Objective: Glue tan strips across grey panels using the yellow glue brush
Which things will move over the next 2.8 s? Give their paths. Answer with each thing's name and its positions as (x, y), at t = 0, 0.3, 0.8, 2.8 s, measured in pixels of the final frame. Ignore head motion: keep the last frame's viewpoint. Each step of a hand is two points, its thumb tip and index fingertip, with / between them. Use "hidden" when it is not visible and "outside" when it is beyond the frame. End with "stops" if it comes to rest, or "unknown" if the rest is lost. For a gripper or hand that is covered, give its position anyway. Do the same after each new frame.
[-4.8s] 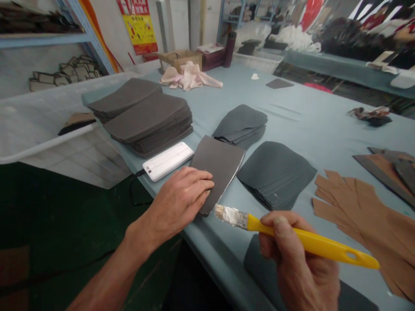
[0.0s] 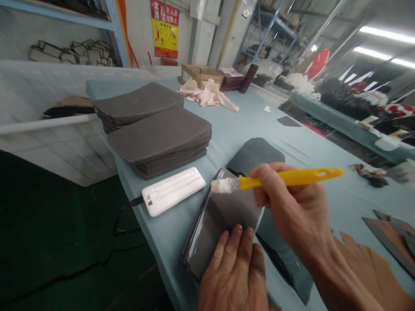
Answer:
yellow glue brush: (275, 180) (254, 178) (345, 188) hidden
grey fabric panel: (224, 220) (224, 220) (224, 220) (249, 209)
left hand: (283, 290)/(259, 247) (287, 296)/(258, 247) (273, 296)/(265, 242) (242, 248)/(239, 237)
right hand: (254, 165)/(248, 183) (240, 168)/(235, 181) (321, 167)/(305, 178) unknown

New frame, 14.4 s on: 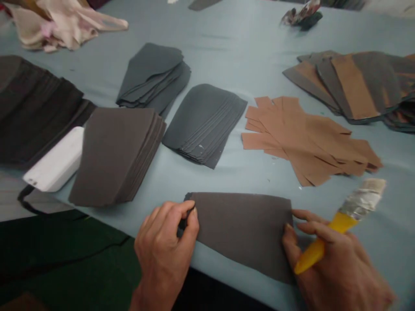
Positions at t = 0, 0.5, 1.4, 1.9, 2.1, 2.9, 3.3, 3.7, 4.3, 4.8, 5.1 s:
yellow glue brush: (338, 226) (311, 228) (304, 239) (308, 242) (327, 248) (237, 227) (227, 223) (233, 231) (239, 220) (238, 223) (234, 227)
left hand: (188, 209)/(193, 207) (188, 210)/(193, 207) (210, 236)/(216, 219) (269, 282)/(254, 232) (270, 285)/(254, 232) (272, 298)/(255, 226) (269, 285)/(256, 228) (270, 289)/(255, 226) (272, 287)/(253, 223) stops
right hand: (291, 225)/(296, 224) (281, 236)/(283, 233) (269, 257)/(280, 241) (272, 257)/(280, 241) (290, 256)/(292, 240) (213, 206)/(219, 228) (204, 201)/(214, 225) (199, 204)/(213, 227) (209, 208)/(217, 226) (208, 204)/(214, 218) (208, 206)/(213, 221)

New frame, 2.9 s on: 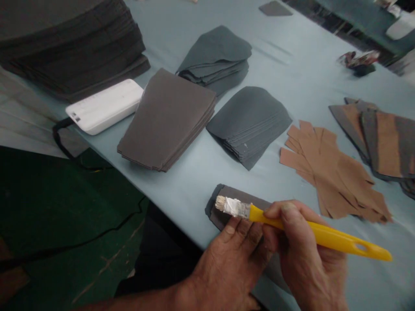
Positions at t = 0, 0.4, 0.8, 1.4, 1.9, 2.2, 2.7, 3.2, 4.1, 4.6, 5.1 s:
yellow glue brush: (302, 228) (287, 221) (303, 230) (294, 222) (292, 224) (292, 227) (335, 239) (301, 220) (308, 228) (298, 249) (300, 247)
left hand: (275, 301)/(276, 233) (277, 288)/(276, 235) (280, 293)/(278, 233) (283, 291)/(279, 230) (280, 292)/(278, 230) (275, 290)/(275, 231) (264, 297)/(277, 233) (271, 295)/(277, 233) (276, 294)/(278, 231) (273, 292)/(277, 240) (266, 293)/(280, 242)
right hand: (280, 201)/(265, 223) (266, 194)/(257, 219) (268, 195)/(259, 221) (264, 202)/(256, 221) (261, 198)/(254, 213) (267, 200)/(258, 215) (303, 201)/(280, 220) (279, 191)/(265, 213) (277, 197)/(262, 222) (256, 216)/(255, 245) (261, 222)/(263, 251)

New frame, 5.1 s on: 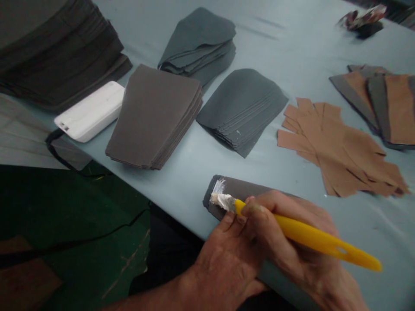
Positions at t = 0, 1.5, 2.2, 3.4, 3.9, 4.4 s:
yellow glue brush: (294, 230) outside outside (380, 143) (351, 133) outside
tan strip: (327, 152) (327, 152) (327, 152) (327, 152) (328, 137) (369, 143)
left hand: (274, 277)/(283, 227) (284, 286)/(277, 219) (260, 277)/(277, 220) unknown
right hand: (252, 208)/(257, 237) outside/(375, 270) (414, 269)/(368, 272) (341, 149)/(350, 140) (330, 142)/(327, 136) (390, 132)/(385, 132)

